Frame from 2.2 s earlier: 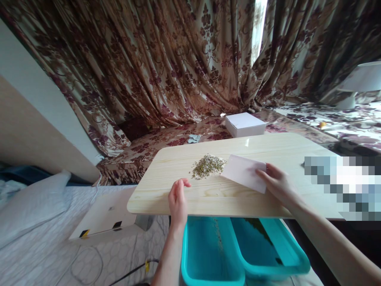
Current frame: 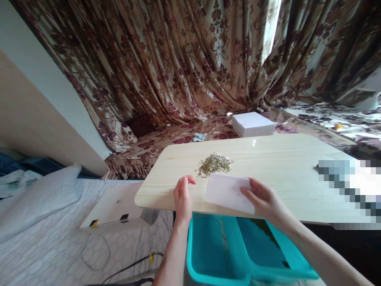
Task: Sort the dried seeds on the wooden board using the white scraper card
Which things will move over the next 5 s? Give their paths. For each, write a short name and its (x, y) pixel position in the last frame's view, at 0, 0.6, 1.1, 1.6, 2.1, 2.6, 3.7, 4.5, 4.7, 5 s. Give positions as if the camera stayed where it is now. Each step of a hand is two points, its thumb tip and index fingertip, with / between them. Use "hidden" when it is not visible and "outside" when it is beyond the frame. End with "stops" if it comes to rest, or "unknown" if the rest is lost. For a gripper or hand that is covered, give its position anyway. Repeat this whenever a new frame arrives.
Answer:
white plastic scraper card: (230, 193) (246, 160) (245, 161) (252, 166) (239, 172) (239, 171) (214, 187) (208, 190) (213, 190) (219, 192)
right hand: (238, 188)/(241, 190) (255, 156)/(255, 153) (255, 159)/(254, 157) (264, 165)/(262, 162) (251, 169)/(248, 167) (252, 167)/(249, 165) (225, 175)/(220, 172) (217, 176)/(212, 175) (222, 177)/(216, 175) (228, 177)/(221, 175)

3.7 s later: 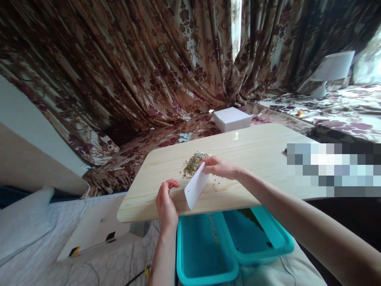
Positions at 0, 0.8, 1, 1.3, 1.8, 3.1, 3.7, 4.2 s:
white plastic scraper card: (197, 186) (191, 190) (196, 190) (202, 190) (210, 190) (237, 168) (236, 173) (248, 186)
right hand: (206, 172)/(201, 170) (199, 175)/(194, 174) (203, 175)/(198, 174) (208, 174)/(203, 173) (215, 173)/(210, 172) (245, 163)/(245, 162) (243, 166)/(241, 165) (253, 171)/(251, 170)

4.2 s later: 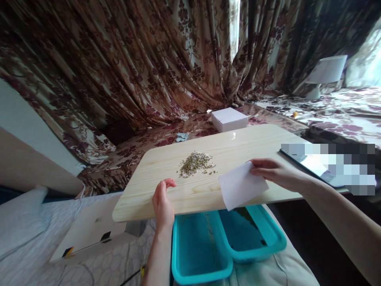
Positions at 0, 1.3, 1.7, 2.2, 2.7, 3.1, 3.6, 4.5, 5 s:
white plastic scraper card: (243, 185) (232, 160) (236, 162) (234, 161) (235, 163) (226, 164) (240, 183) (223, 182) (231, 165)
right hand: (248, 170)/(246, 170) (237, 153)/(239, 152) (242, 154)/(244, 155) (239, 154)/(240, 153) (239, 154)/(241, 155) (232, 156)/(231, 157) (243, 167)/(244, 169) (233, 174)/(233, 173) (239, 161)/(240, 161)

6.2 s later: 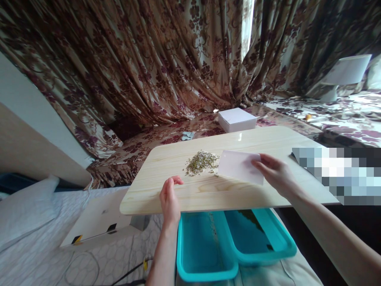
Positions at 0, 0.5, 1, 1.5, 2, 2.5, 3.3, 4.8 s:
white plastic scraper card: (240, 167) (238, 166) (237, 167) (233, 165) (214, 165) (191, 180) (224, 202) (241, 160)
left hand: (170, 179)/(179, 179) (170, 179)/(179, 179) (170, 179)/(179, 179) (171, 179)/(179, 179) (164, 179)/(175, 178) (155, 180)/(168, 178) (159, 180)/(170, 177) (176, 178)/(182, 179)
right hand: (250, 162)/(249, 160) (246, 160)/(247, 160) (244, 160)/(247, 161) (239, 158)/(241, 160) (221, 156)/(219, 153) (196, 166)/(193, 164) (224, 178)/(220, 178) (246, 154)/(247, 158)

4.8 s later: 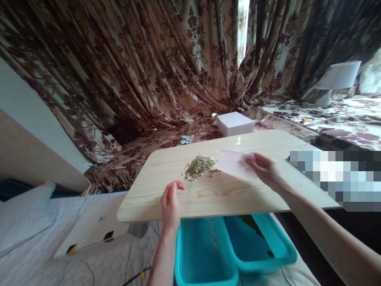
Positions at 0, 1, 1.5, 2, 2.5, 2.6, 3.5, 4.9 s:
white plastic scraper card: (238, 164) (238, 167) (239, 169) (242, 172) (241, 171) (242, 172) (247, 174) (231, 169)
right hand: (243, 158)/(245, 162) (243, 160)/(246, 164) (243, 161)/(246, 165) (247, 164)/(251, 169) (247, 164)/(252, 169) (246, 163)/(251, 168) (256, 166)/(256, 170) (235, 162)/(236, 164)

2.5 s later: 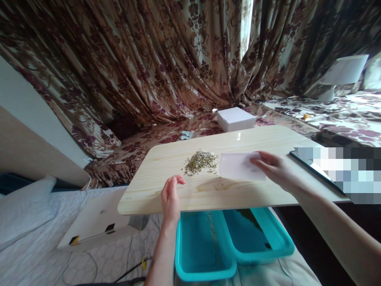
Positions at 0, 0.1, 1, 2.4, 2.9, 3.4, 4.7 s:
white plastic scraper card: (242, 166) (243, 166) (249, 169) (232, 164) (231, 164) (220, 163) (219, 166)
right hand: (248, 158)/(254, 163) (248, 158)/(252, 163) (258, 160)/(257, 164) (237, 157)/(237, 159) (235, 158)/(237, 160) (224, 157)/(224, 159) (224, 159)/(223, 161)

